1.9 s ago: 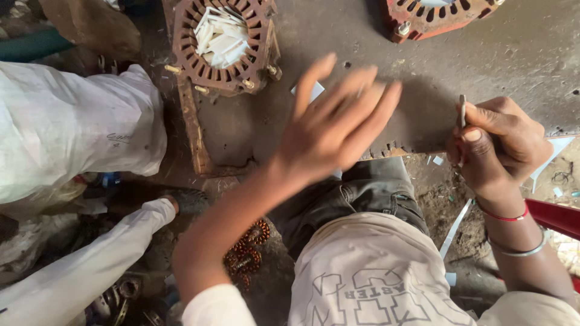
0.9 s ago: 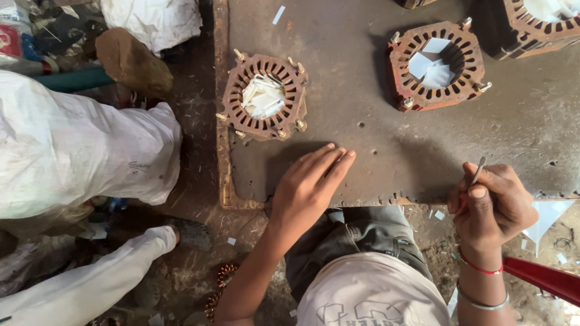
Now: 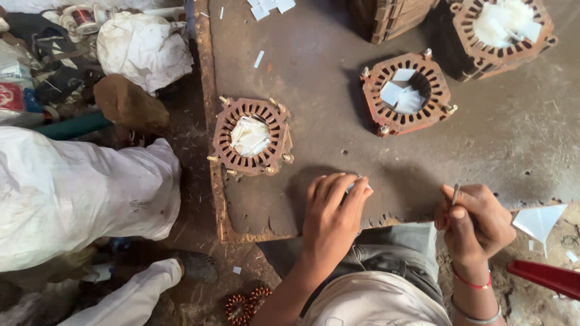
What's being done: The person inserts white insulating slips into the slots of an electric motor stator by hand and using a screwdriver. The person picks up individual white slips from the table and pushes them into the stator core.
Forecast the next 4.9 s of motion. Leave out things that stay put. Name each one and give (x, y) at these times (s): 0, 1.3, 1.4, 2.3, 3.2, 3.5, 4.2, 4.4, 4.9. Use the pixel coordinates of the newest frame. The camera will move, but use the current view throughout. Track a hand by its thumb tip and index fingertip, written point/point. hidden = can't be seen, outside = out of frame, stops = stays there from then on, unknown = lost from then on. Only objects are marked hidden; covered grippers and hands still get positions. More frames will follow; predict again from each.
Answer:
red-handled screwdriver: (452, 205) (388, 210) (387, 205) (383, 234) (382, 208) (379, 214) (377, 200) (376, 208) (371, 203)
white insulating slip: (359, 187) (363, 201) (363, 201) (363, 207) (355, 207) (354, 204) (353, 197) stops
left hand: (370, 192)/(367, 177) (364, 229)/(369, 211) (366, 226)/(369, 211) (379, 219)/(369, 207) (357, 238)/(363, 215) (355, 234)/(359, 212) (351, 227)/(354, 207) stops
right hand: (456, 205)/(450, 187) (421, 247)/(384, 201) (421, 243)/(386, 198) (420, 252)/(388, 231) (419, 238)/(385, 203) (415, 245)/(382, 207) (412, 237)/(383, 196) (415, 233)/(377, 202) (404, 233)/(376, 199)

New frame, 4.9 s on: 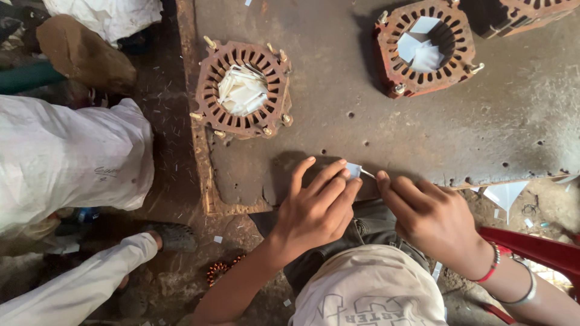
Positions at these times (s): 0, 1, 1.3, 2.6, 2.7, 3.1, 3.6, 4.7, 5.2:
red-handled screwdriver: (374, 177) (517, 130) (525, 126) (523, 137) (524, 138) (531, 136) (532, 131) (500, 143) (504, 127)
small bunch of white slips: (420, 49) (420, 49) (420, 49) hidden hidden (445, 52) hidden (244, 92) (254, 87)
left hand: (348, 200)/(355, 180) (445, 48)/(463, 23) (461, 45)/(462, 23) (471, 55)/(449, 49) (466, 63)/(446, 47) (429, 39)/(423, 40) (444, 47)/(443, 43) (240, 89)/(257, 71) (252, 85)/(263, 72)
right hand: (408, 209)/(380, 173) (506, 124)/(497, 116) (515, 123)/(506, 115) (529, 139)/(513, 128) (526, 140)/(512, 129) (530, 142)/(517, 127) (526, 138)/(511, 123) (522, 138)/(508, 129) (517, 128)/(505, 119)

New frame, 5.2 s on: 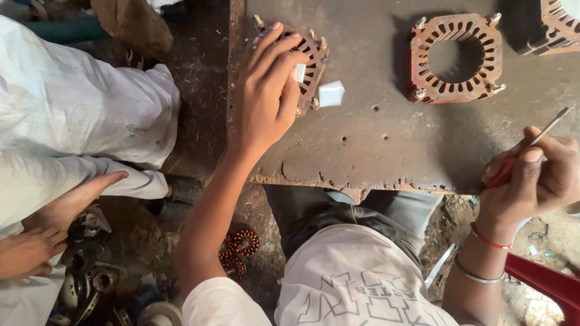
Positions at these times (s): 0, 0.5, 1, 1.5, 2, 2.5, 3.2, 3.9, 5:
red-handled screwdriver: (527, 147) (520, 138) (548, 122) (535, 148) stops
red-edged stator with bolts: (456, 58) (456, 58) (456, 58) (456, 58) (456, 58) (456, 58) (454, 58) (310, 48) (295, 56)
small bunch of white slips: (298, 72) (308, 74) (292, 76) (269, 78) stops
white insulating slip: (332, 93) (339, 163) (339, 163) (339, 163) (349, 198) hidden hidden hidden hidden
left hand: (290, 71)/(302, 59) (296, 66)/(305, 49) (288, 63)/(313, 24) (258, 62)/(264, 33) (345, 206)/(346, 189) (249, 60)/(264, 35) (265, 49)/(275, 37) (227, 17)/(256, 6) (250, 43)/(257, 17)
right hand: (535, 151)/(525, 142) (525, 140)/(514, 137) (548, 133)/(546, 116) (369, 187)/(392, 192) (357, 202)/(359, 192) (432, 146)/(436, 128) (440, 111)/(437, 81) (348, 94)/(328, 85) (374, 100)/(380, 59)

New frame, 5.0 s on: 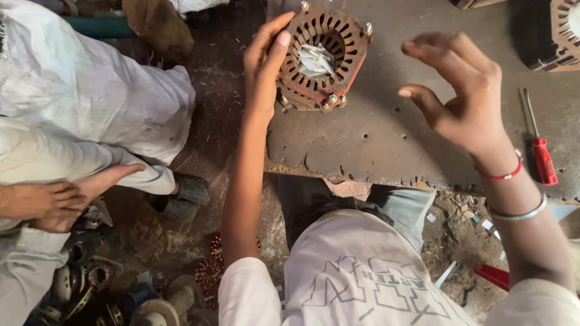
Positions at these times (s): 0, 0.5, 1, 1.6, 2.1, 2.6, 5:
brown stator with bolts: (310, 83) (310, 83) (328, 64) outside stops
red-edged stator with bolts: (322, 54) (321, 48) (343, 33) outside stops
small bunch of white slips: (315, 62) (315, 62) (347, 34) hidden hidden hidden hidden
left hand: (283, 38)/(290, 16) (307, 119)/(270, 29) (336, 100)/(298, 41) (384, 79)/(347, 6) (427, 181)/(430, 152) (454, 202)/(463, 183) (444, 187)/(462, 169)
right hand: (400, 92)/(409, 53) (421, 144)/(432, 111) (444, 159)/(446, 157) (448, 153)/(450, 154) (449, 160)/(453, 158) outside outside

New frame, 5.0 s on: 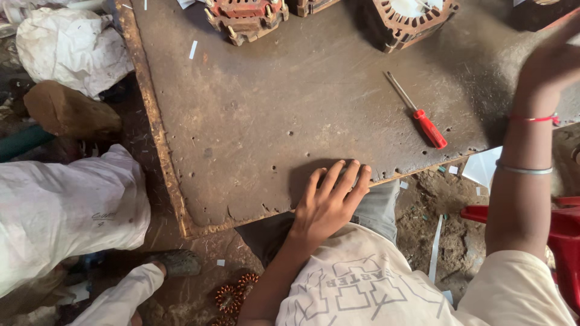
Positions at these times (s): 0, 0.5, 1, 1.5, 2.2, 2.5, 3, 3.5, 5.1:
red-handled screwdriver: (418, 112) (418, 112) (418, 112) (418, 112) (418, 112) (480, 93) (579, 69) stops
red stator with dark patch: hidden hidden hidden (501, 59) (247, 154) (218, 176) (219, 174) (219, 176) (226, 181)
thick brown stator filled with slips: (410, 12) (410, 12) (410, 12) (410, 12) (410, 12) (410, 12) (410, 16) (400, 8) outside
left hand: (361, 187)/(366, 167) (356, 188)/(365, 168) (358, 190)/(364, 170) (375, 199)/(368, 174) (258, 178)/(251, 155) (219, 196)/(227, 190) (217, 195)/(227, 186) (217, 198)/(224, 184) (224, 203)/(234, 193)
right hand: (554, 13)/(549, 4) (519, 6)/(513, 5) unknown

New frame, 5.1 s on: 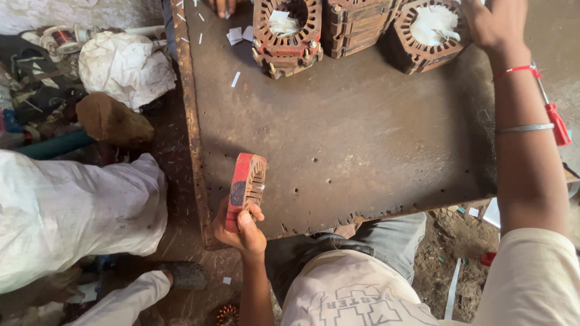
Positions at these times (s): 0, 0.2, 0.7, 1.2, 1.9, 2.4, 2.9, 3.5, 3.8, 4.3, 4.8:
red stator with dark patch: (246, 190) (246, 191) (241, 192) (234, 218) (239, 192) (246, 186) (245, 180) (246, 185) (248, 184) (245, 184) (241, 187)
large pile of white slips: hidden hidden hidden outside hidden hidden hidden (376, 89) (363, 78) (369, 80) (347, 78)
left hand: (243, 210)/(252, 202) (241, 211)/(250, 202) (235, 215)/(243, 204) (225, 248)/(236, 229) (233, 215)/(243, 204) (241, 205)/(250, 198) (242, 200)/(249, 193) (242, 205)/(251, 200) (244, 204)/(252, 198) (242, 204)/(250, 194) (239, 205)/(247, 196)

